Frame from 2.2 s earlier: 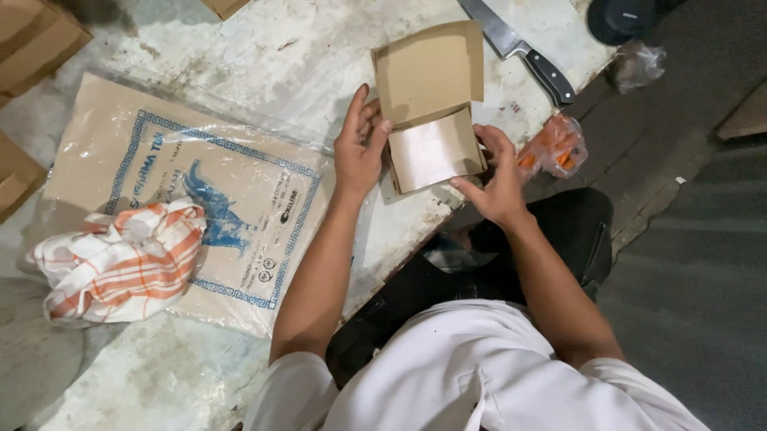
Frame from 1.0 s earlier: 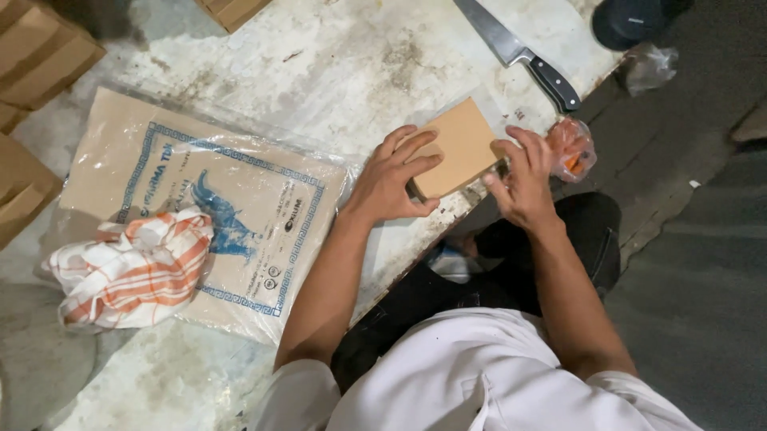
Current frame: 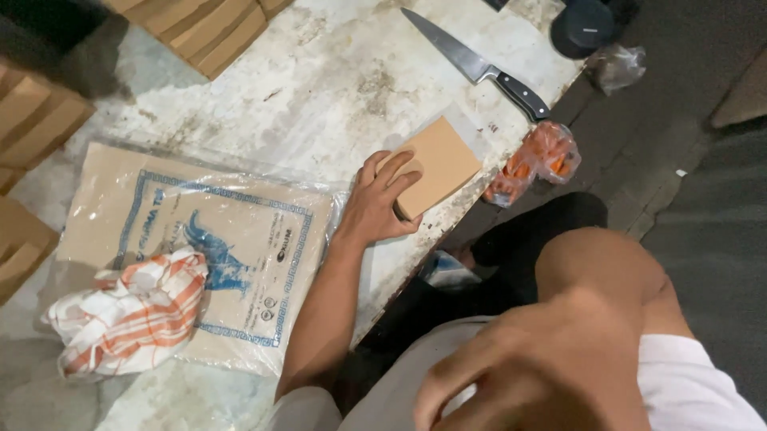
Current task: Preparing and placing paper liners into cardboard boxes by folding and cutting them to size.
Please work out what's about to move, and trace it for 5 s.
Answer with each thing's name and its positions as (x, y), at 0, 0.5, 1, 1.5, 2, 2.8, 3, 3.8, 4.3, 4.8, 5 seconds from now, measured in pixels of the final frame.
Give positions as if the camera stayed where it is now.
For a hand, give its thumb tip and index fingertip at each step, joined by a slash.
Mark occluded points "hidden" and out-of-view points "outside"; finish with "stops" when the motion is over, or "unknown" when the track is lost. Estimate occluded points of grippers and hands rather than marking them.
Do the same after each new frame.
small brown cardboard box: (434, 166) (405, 150) (345, 39) outside outside outside outside hidden hidden hidden hidden
plastic pack of brown paper with blue print: (198, 257) (198, 257) (198, 257) (198, 257) (198, 257) (198, 257) (198, 257) (214, 264) (207, 251) (208, 260) (208, 258)
left hand: (416, 216)/(417, 178) (415, 199)/(391, 161) (390, 174)/(367, 142) (391, 184)/(381, 165) (399, 179)/(383, 159) (401, 183)/(386, 156) (405, 179)/(390, 154) (338, 239)/(325, 230) (311, 318)/(305, 310) (319, 308)/(305, 301) (310, 300)/(297, 297)
right hand: outside (468, 128)/(465, 101) (426, 51)/(403, 8) outside outside (399, 309)/(364, 301) (316, 169)/(285, 153) (432, 195)/(424, 193) (432, 199)/(429, 201) stops

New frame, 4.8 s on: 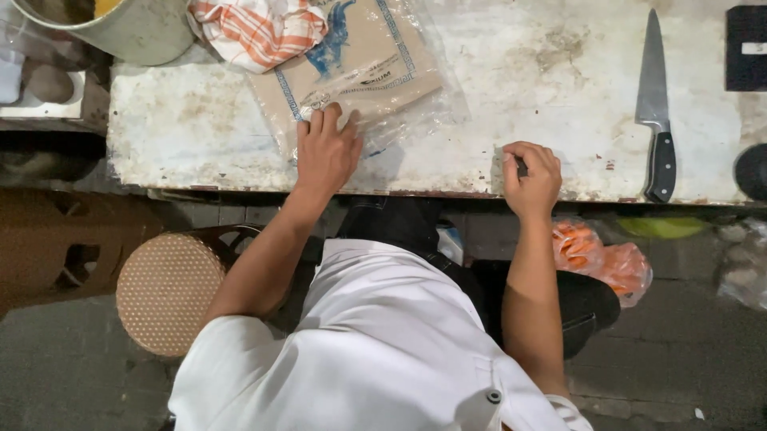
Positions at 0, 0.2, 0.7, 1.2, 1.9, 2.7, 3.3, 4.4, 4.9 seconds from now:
brown paper liner sheet: hidden hidden hidden hidden hidden (360, 85) (384, 141) (727, 53) outside
plastic pack of brown paper with blue print: (326, 38) (326, 40) (326, 40) (327, 41) (327, 42) (333, 42) (347, 26) stops
left hand: (357, 136)/(356, 117) (357, 130)/(352, 116) (358, 128)/(352, 113) (355, 131)/(353, 114) (354, 128)/(352, 117) (365, 135)/(363, 143) (418, 182)/(413, 182) outside outside/(758, 93)
right hand: (509, 152)/(505, 153) (508, 153)/(504, 153) (510, 152)/(505, 151) (508, 152)/(504, 153) (508, 153)/(504, 153) (509, 152)/(505, 152) (509, 151)/(506, 151) (569, 244)/(565, 201) (555, 222)/(561, 189)

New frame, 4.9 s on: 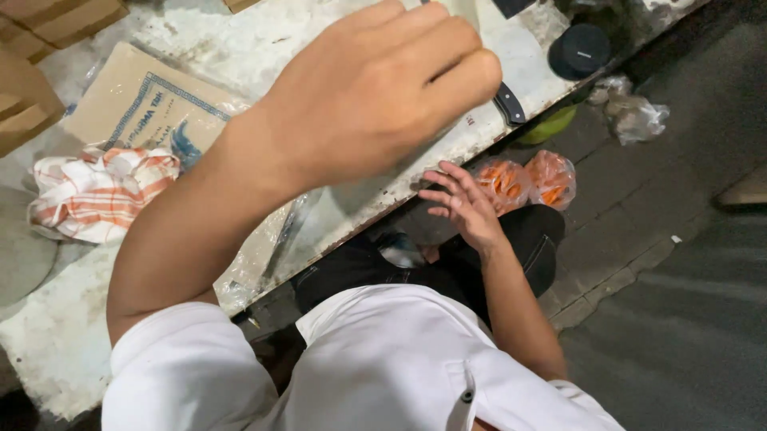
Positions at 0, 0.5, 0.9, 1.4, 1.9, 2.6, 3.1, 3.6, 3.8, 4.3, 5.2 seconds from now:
brown paper liner sheet: (455, 14) (323, 90) (392, 127) (418, 120) (391, 100) (418, 134) (423, 135) (418, 123) (416, 110) (405, 105) (400, 108)
left hand: (464, 61)/(458, 85) outside (269, 40)/(283, 26) (403, 231)/(440, 182) (375, 153)/(394, 142) (362, 190)/(375, 179) (347, 168)/(370, 160) (344, 151)/(357, 158) (340, 146)/(344, 151) (335, 122)/(330, 129) (337, 119)/(330, 83)
right hand: (453, 197)/(442, 167) (471, 178)/(469, 148) (467, 211)/(500, 175) (426, 237)/(476, 197) (434, 220)/(508, 175) (500, 182)/(527, 158) (476, 183)/(476, 167) (472, 184)/(477, 161) (483, 152)/(487, 144) (463, 138)/(489, 119) (461, 151)/(465, 147)

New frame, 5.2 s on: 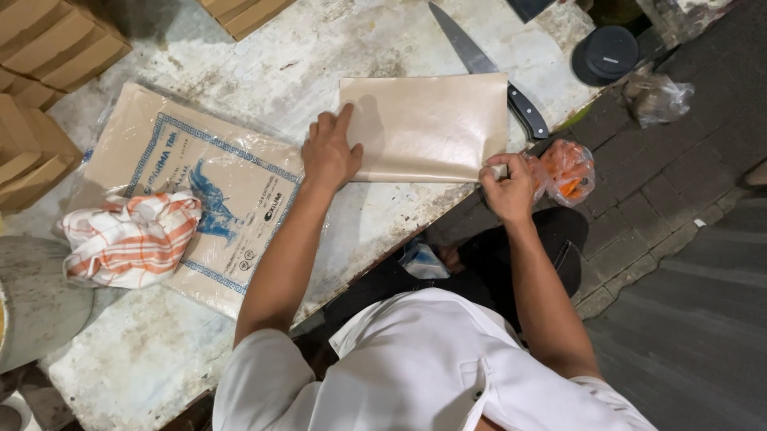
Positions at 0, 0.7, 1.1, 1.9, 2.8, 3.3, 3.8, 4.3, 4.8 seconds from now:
brown paper liner sheet: (422, 129) (422, 127) (422, 123) (424, 109) (423, 111) (423, 109) (403, 110) (401, 111) (409, 110)
black-handled chef's knife: (494, 72) (494, 72) (494, 72) (494, 72) (494, 72) (494, 72) (494, 72) (527, 101) (493, 102)
left hand: (357, 146)/(347, 109) (379, 134)/(363, 104) (381, 134)/(366, 96) (382, 129)/(354, 101) (409, 165)/(393, 126) (407, 176)/(391, 126) (414, 180)/(378, 140) (420, 188)/(424, 156) (453, 151)/(434, 117)
right hand: (486, 168)/(491, 164) (491, 167)/(494, 155) (492, 160)/(495, 147) (403, 197)/(403, 166) (429, 182)/(423, 157) (502, 152)/(499, 132) (516, 129)/(537, 100) (532, 125)/(535, 117) (455, 137)/(487, 115)

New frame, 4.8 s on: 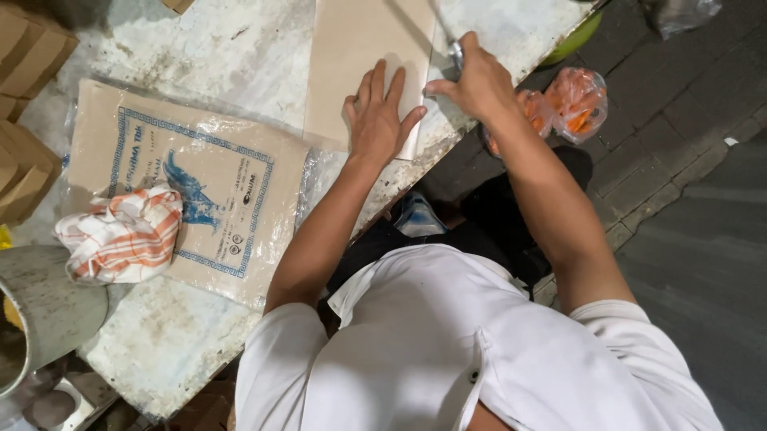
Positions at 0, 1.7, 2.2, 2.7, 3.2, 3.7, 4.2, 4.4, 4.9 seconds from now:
brown paper liner sheet: (369, 66) (374, 60) (370, 58) (374, 65) (379, 69) (378, 70) (379, 70) (378, 70) (391, 85)
black-handled chef's knife: (453, 46) hidden outside (529, 195) (500, 220) (496, 214) (492, 212) (493, 212) (470, 189)
left hand: (423, 106)/(400, 69) (416, 155)/(385, 103) (419, 148)/(385, 102) (419, 146)/(399, 80) (425, 144)/(407, 78) (424, 144)/(405, 78) (425, 143)/(405, 80) (424, 143)/(405, 81) (441, 146)/(421, 92)
right hand: (424, 90)/(457, 58) outside outside (521, 219)/(522, 219) (495, 239)/(485, 244) (490, 235)/(481, 240) (486, 234)/(478, 237) (486, 232)/(477, 236) (456, 208)/(451, 213)

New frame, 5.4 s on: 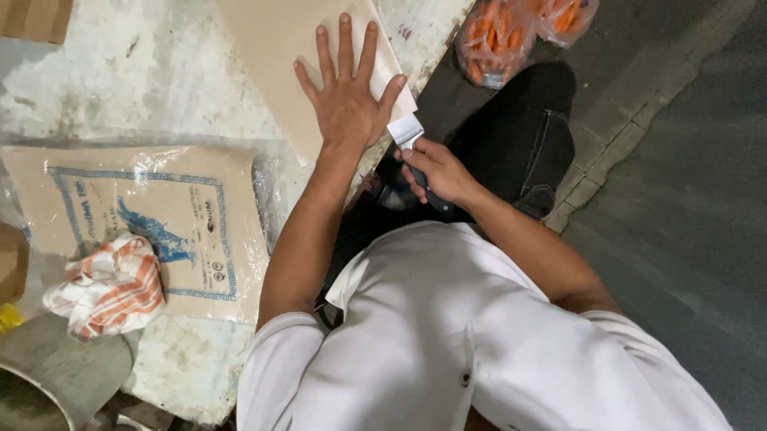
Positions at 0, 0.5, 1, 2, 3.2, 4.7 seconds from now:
brown paper liner sheet: (314, 57) (309, 49) (319, 73) (311, 63) (310, 72) (343, 92)
black-handled chef's knife: (406, 132) (430, 136) (437, 155) (429, 116) (481, 179) (419, 111)
left hand: (403, 75)/(372, 24) (401, 74)/(371, 23) (412, 101)/(380, 50) (385, 51)/outside (362, 134)/(363, 120) (406, 46)/outside
right hand: (405, 151)/(400, 158) (423, 156)/(417, 163) (435, 177)/(429, 183) (422, 138)/(428, 157) (484, 201)/(480, 209) (405, 137)/(411, 154)

